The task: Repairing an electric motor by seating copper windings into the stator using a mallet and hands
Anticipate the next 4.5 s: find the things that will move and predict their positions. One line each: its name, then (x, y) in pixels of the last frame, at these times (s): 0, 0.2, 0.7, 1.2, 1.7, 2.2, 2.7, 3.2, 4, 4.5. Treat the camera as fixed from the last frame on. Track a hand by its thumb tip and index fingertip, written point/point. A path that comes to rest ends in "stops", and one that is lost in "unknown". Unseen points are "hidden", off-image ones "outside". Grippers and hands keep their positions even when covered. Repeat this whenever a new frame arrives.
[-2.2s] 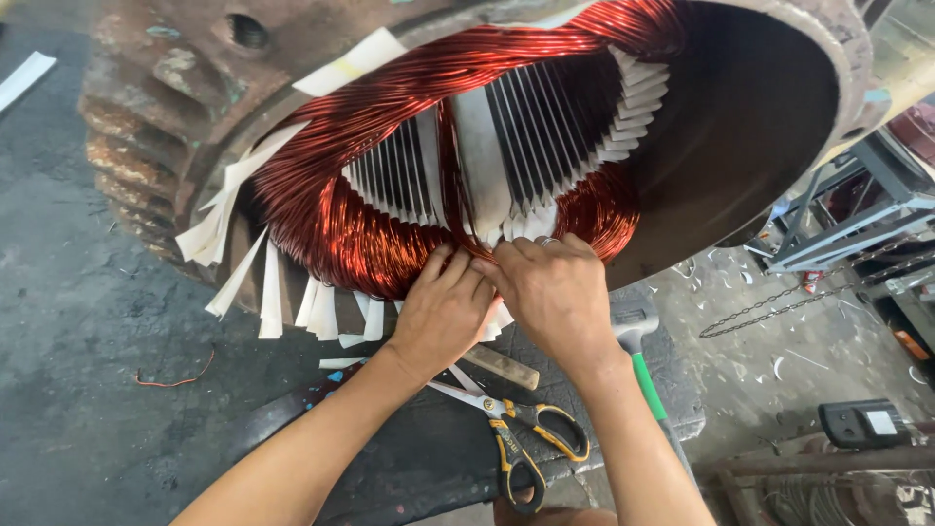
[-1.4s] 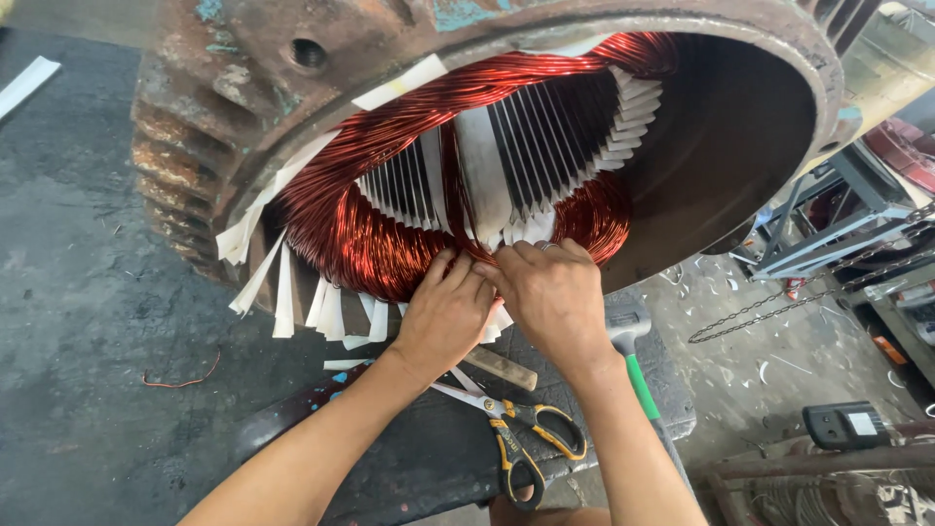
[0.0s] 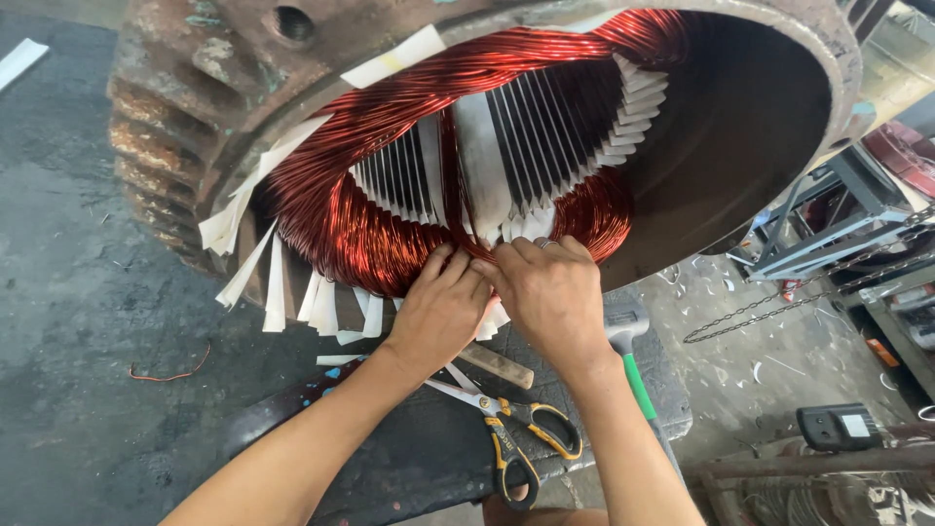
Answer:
loose copper wire coil: (476, 247) (479, 247) (510, 222) (546, 245) (554, 252) (559, 241) (550, 229) (525, 239) (529, 244) (519, 255)
left hand: (497, 293)/(485, 278) (489, 292)/(485, 277) (487, 300)/(500, 259) (485, 298)/(504, 264) (494, 299)/(499, 284) (490, 299)/(490, 280) (485, 303)/(495, 273) (481, 291)/(492, 273) (483, 287)/(495, 259) (493, 285)/(501, 269)
right hand: (477, 267)/(507, 269) (474, 266)/(504, 263) (472, 197)/(526, 124) (567, 229)/(596, 184) (380, 315)/(369, 286) (433, 244)/(455, 206) (486, 257)/(499, 254) (491, 260)/(503, 253) (507, 289)/(508, 286) (518, 277)/(521, 283)

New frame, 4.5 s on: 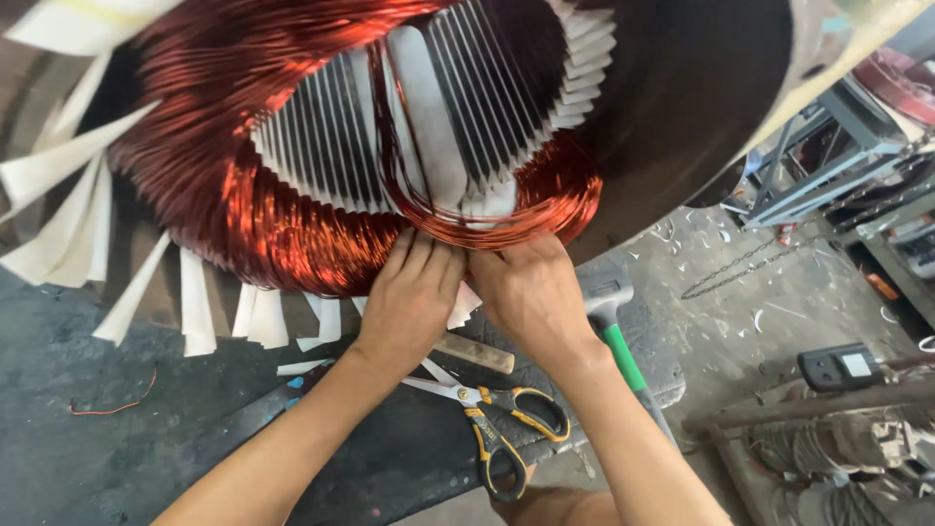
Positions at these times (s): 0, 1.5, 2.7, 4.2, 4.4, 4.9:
loose copper wire coil: (475, 234) (466, 237) (462, 231) (472, 225) (504, 222) (464, 235)
left hand: (450, 270)/(458, 250) (446, 274)/(460, 252) (447, 278)/(459, 247) (454, 290)/(467, 244) (451, 274)/(436, 240) (331, 222)/(304, 181)
right hand: (476, 258)/(480, 265) (467, 302)/(468, 261) (459, 302)/(463, 265) (434, 151)/(436, 116) (343, 297)/(313, 262) (337, 231)/(315, 188)

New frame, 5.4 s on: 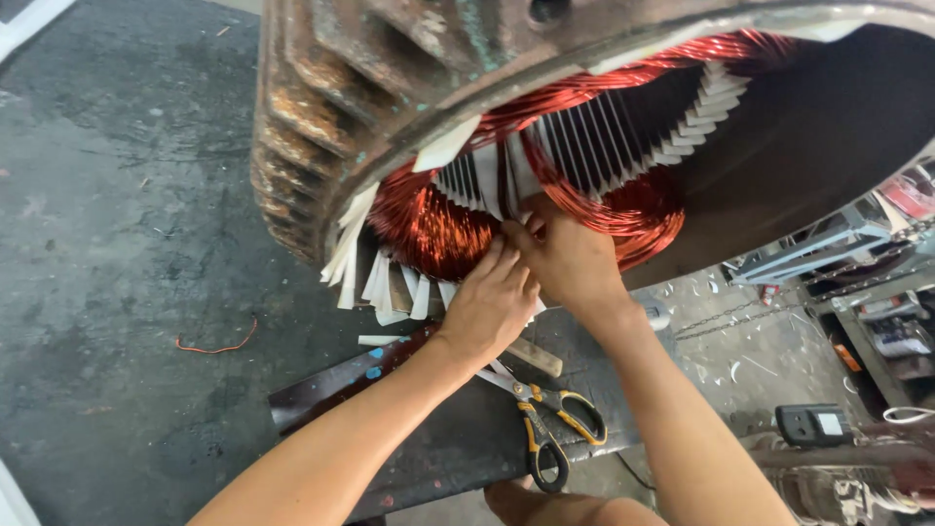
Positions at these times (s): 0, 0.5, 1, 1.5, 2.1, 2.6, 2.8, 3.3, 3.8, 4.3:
loose copper wire coil: (587, 213) (570, 229) (560, 236) (556, 243) (556, 243) (562, 243) stops
left hand: (528, 286)/(532, 278) (524, 285)/(538, 256) (524, 271)/(531, 257) (527, 272)/(531, 266) stops
right hand: (504, 229)/(522, 216) (544, 246)/(558, 246) (543, 258)/(544, 259) (544, 263)/(539, 260) (551, 267)/(547, 261) (556, 270)/(552, 266) stops

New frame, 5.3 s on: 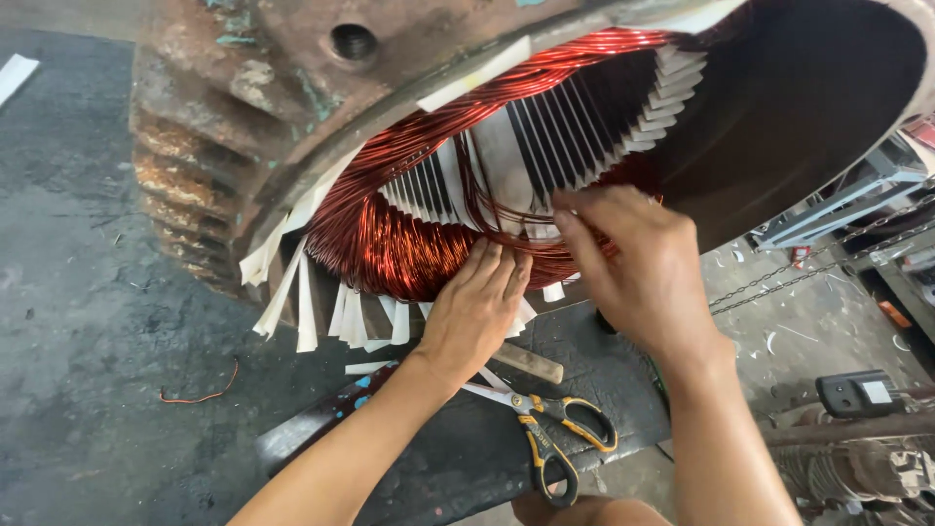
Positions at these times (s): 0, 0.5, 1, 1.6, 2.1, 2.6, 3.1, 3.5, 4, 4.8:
loose copper wire coil: (529, 241) (494, 216) (528, 241) (563, 247) (558, 236) (539, 212) (525, 231) stops
left hand: (502, 290)/(523, 256) (506, 293)/(516, 278) (507, 290)/(523, 255) (508, 282)/(507, 246) (507, 293)/(502, 267) (503, 293)/(509, 280) (501, 283)/(517, 258) (504, 284)/(513, 265) (512, 278)/(514, 264) (511, 280)/(524, 254)
right hand: (548, 222)/(550, 216) (475, 233)/(494, 215) (517, 176)/(521, 164) (427, 299)/(422, 277) (457, 261)/(465, 222) (493, 247)/(509, 245) (532, 258)/(536, 273) (537, 274)/(526, 275) (536, 269)/(529, 271) (535, 271)/(540, 274)

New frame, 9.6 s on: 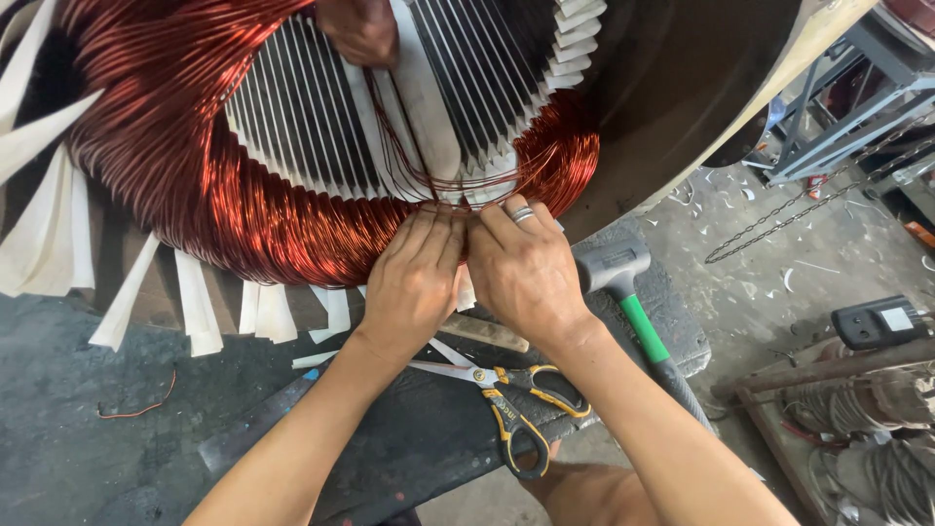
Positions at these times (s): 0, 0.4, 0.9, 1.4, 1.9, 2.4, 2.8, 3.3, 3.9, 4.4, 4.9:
loose copper wire coil: (462, 199) (463, 197) (463, 198) (463, 197) (424, 187) (448, 202) (450, 201) (462, 145) (539, 144) (560, 141) (517, 170)
right hand: (477, 234)/(481, 246) (477, 233)/(477, 233) (478, 233)/(476, 229) (478, 232)/(475, 226) (412, 193)/(424, 166) (459, 210)/(468, 201) (455, 212)/(464, 204) (433, 153)/(454, 142) (510, 22)/(521, 58) outside/(555, 53) (447, 183)/(460, 114)

